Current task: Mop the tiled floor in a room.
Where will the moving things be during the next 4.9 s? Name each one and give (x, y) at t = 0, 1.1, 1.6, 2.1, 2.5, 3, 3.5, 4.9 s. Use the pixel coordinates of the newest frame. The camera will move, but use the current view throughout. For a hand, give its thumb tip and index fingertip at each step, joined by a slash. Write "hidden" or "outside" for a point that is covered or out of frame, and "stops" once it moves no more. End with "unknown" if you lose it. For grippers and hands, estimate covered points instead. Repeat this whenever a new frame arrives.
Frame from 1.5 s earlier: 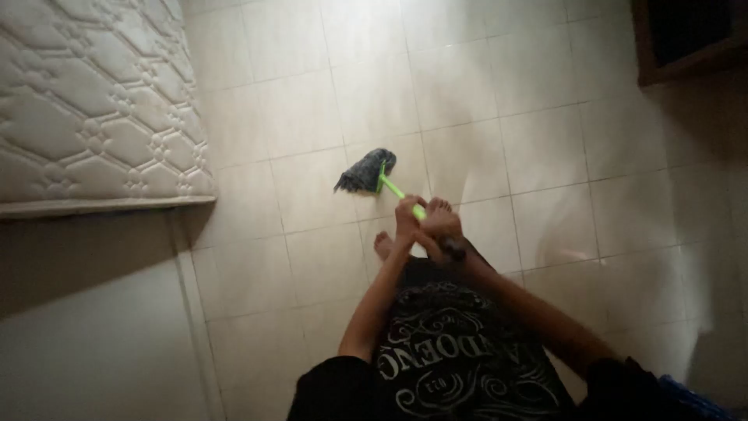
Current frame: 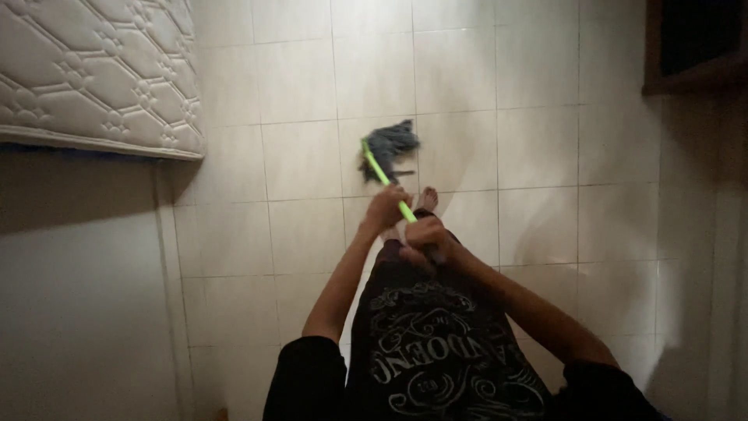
string mop with green handle: (378, 170) (489, 127) (410, 93) (342, 74) (391, 60) (384, 49) (273, 35) (397, 3)
left hand: (406, 205)/(404, 206) (492, 157)/(485, 151) (442, 131)/(438, 131) (399, 110)/(396, 114) (428, 106)/(417, 113) (403, 102)/(394, 104) (333, 88)/(326, 96) (419, 67)/(411, 72)
right hand: (404, 249)/(431, 247) (456, 200)/(471, 201) (447, 150)/(472, 154) (412, 107)/(421, 119) (381, 115)/(396, 126) (323, 95)/(339, 106) (309, 84)/(328, 93) (351, 37)/(359, 46)

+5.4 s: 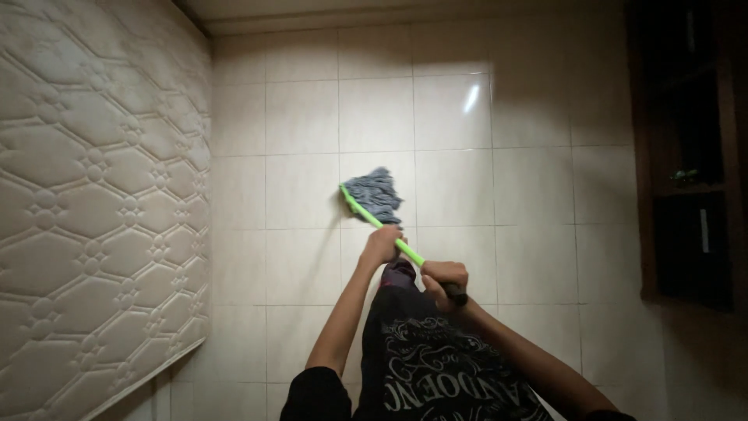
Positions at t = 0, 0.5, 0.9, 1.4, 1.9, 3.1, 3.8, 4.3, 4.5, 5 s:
string mop with green handle: (363, 213) (394, 190) (470, 183) (412, 175) (348, 167) (410, 135) (343, 127) (449, 129) (448, 129) (344, 110)
left hand: (407, 243)/(401, 245) (441, 230)/(431, 237) (481, 221)/(474, 220) (432, 217)/(427, 219) (387, 195)/(381, 201) (434, 179)/(426, 183) (385, 170)/(381, 176) (452, 177)/(449, 175) (449, 177)/(443, 176) (379, 162)/(376, 164)
right hand: (427, 276)/(428, 281) (456, 262)/(462, 272) (432, 245)/(442, 254) (402, 229)/(414, 240) (397, 205)/(404, 213) (443, 186)/(444, 195) (402, 159)/(404, 179) (384, 163)/(392, 176) (387, 163)/(397, 177) (386, 152)/(394, 164)

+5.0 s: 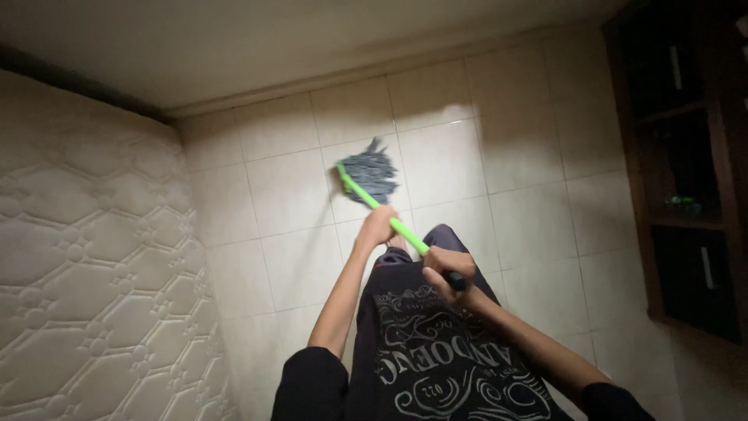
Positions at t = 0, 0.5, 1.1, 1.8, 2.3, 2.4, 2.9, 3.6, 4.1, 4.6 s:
string mop with green handle: (360, 192) (376, 180) (470, 150) (343, 185) (360, 178) (386, 173) (450, 164) (338, 193) (423, 191) (522, 182)
left hand: (400, 222)/(396, 224) (419, 206)/(416, 211) (479, 183)/(474, 188) (383, 213)/(384, 213) (406, 211)/(402, 212) (425, 211)/(423, 211) (457, 202)/(452, 198) (381, 216)/(377, 217) (457, 220)/(452, 220) (519, 218)/(511, 215)
right hand: (428, 267)/(438, 276) (449, 247)/(464, 259) (466, 256)/(480, 242) (417, 253)/(432, 246) (426, 241)/(437, 254) (429, 250)/(445, 263) (399, 253)/(416, 264) (406, 242)/(417, 251) (510, 257)/(513, 270) (495, 271)/(510, 282)

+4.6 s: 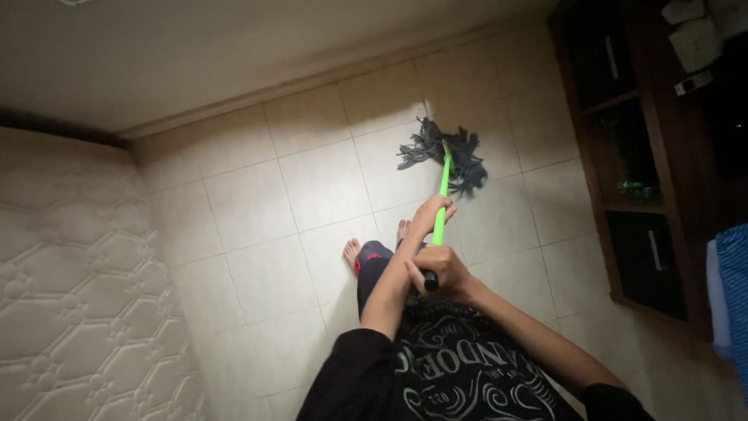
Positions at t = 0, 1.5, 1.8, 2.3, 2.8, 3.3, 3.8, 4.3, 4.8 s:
string mop with green handle: (445, 174) (423, 197) (408, 206) (315, 246) (362, 266) (492, 257) (433, 275) (347, 296) (413, 284)
left hand: (456, 210)/(449, 207) (442, 231)/(436, 227) (429, 237)/(420, 238) (363, 264)/(361, 261) (420, 264)/(411, 274) (502, 278)/(490, 281) (462, 297)/(452, 303) (400, 303)/(395, 307) (456, 294)/(447, 302)
right hand: (411, 263)/(426, 272) (383, 284)/(399, 294) (377, 288)/(393, 298) (380, 300)/(382, 308) (457, 313)/(463, 327) (468, 347)/(482, 355) (444, 382)/(464, 390) (421, 373)/(431, 376) (460, 382)/(480, 391)

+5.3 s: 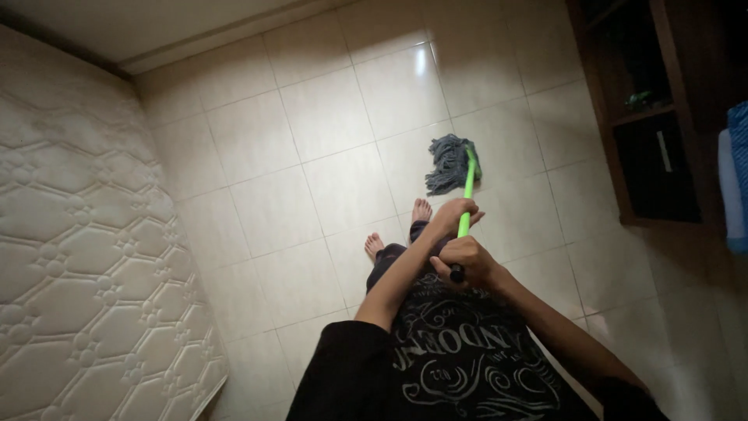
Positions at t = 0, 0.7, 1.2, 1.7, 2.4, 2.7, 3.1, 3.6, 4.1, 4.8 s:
string mop with green handle: (470, 180) (346, 214) (375, 228) (494, 203) (444, 219) (382, 238) (410, 236) (515, 205) (481, 223) (409, 241)
left hand: (483, 215)/(471, 218) (403, 231)/(397, 235) (432, 233)/(423, 242) (521, 220)/(506, 228) (481, 232)/(469, 237) (430, 234)/(422, 240) (459, 235)/(450, 241) (524, 230)/(514, 233) (500, 243)/(491, 245) (452, 244)/(446, 248)
right hand: (434, 259)/(456, 265) (428, 269)/(438, 279) (472, 279)/(475, 286) (536, 284)/(545, 296) (530, 312)/(529, 300) (481, 301)/(482, 294) (507, 293)/(523, 295) (507, 307)/(527, 312) (501, 313)/(525, 318) (515, 304)/(519, 307)

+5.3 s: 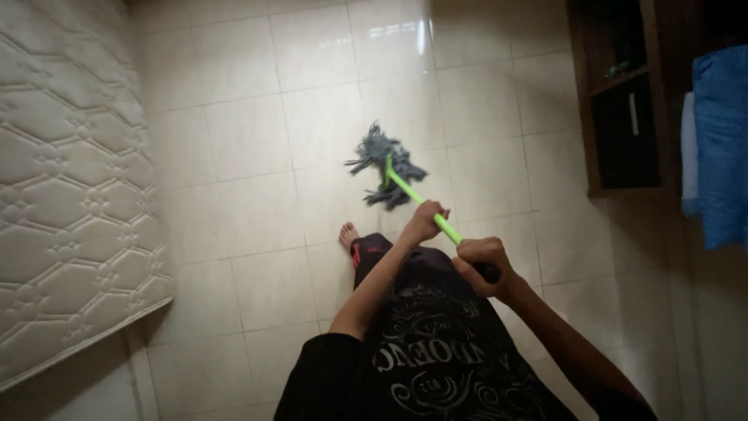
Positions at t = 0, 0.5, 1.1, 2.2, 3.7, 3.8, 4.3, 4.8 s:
string mop with green handle: (404, 187) (442, 185) (324, 209) (440, 205) (344, 229) (361, 224) (430, 218) (384, 224)
left hand: (451, 211)/(440, 219) (456, 218)/(448, 219) (369, 238)/(368, 235) (460, 237)/(451, 238) (397, 248)/(389, 253) (411, 248)/(403, 253) (454, 247)/(444, 251) (418, 255)/(409, 256)
right hand: (458, 257)/(472, 267) (410, 277)/(426, 282) (354, 286)/(377, 291) (418, 298)/(435, 304) (398, 299)/(409, 309) (414, 301)/(427, 311) (422, 311)/(437, 317) (397, 308)/(415, 316)

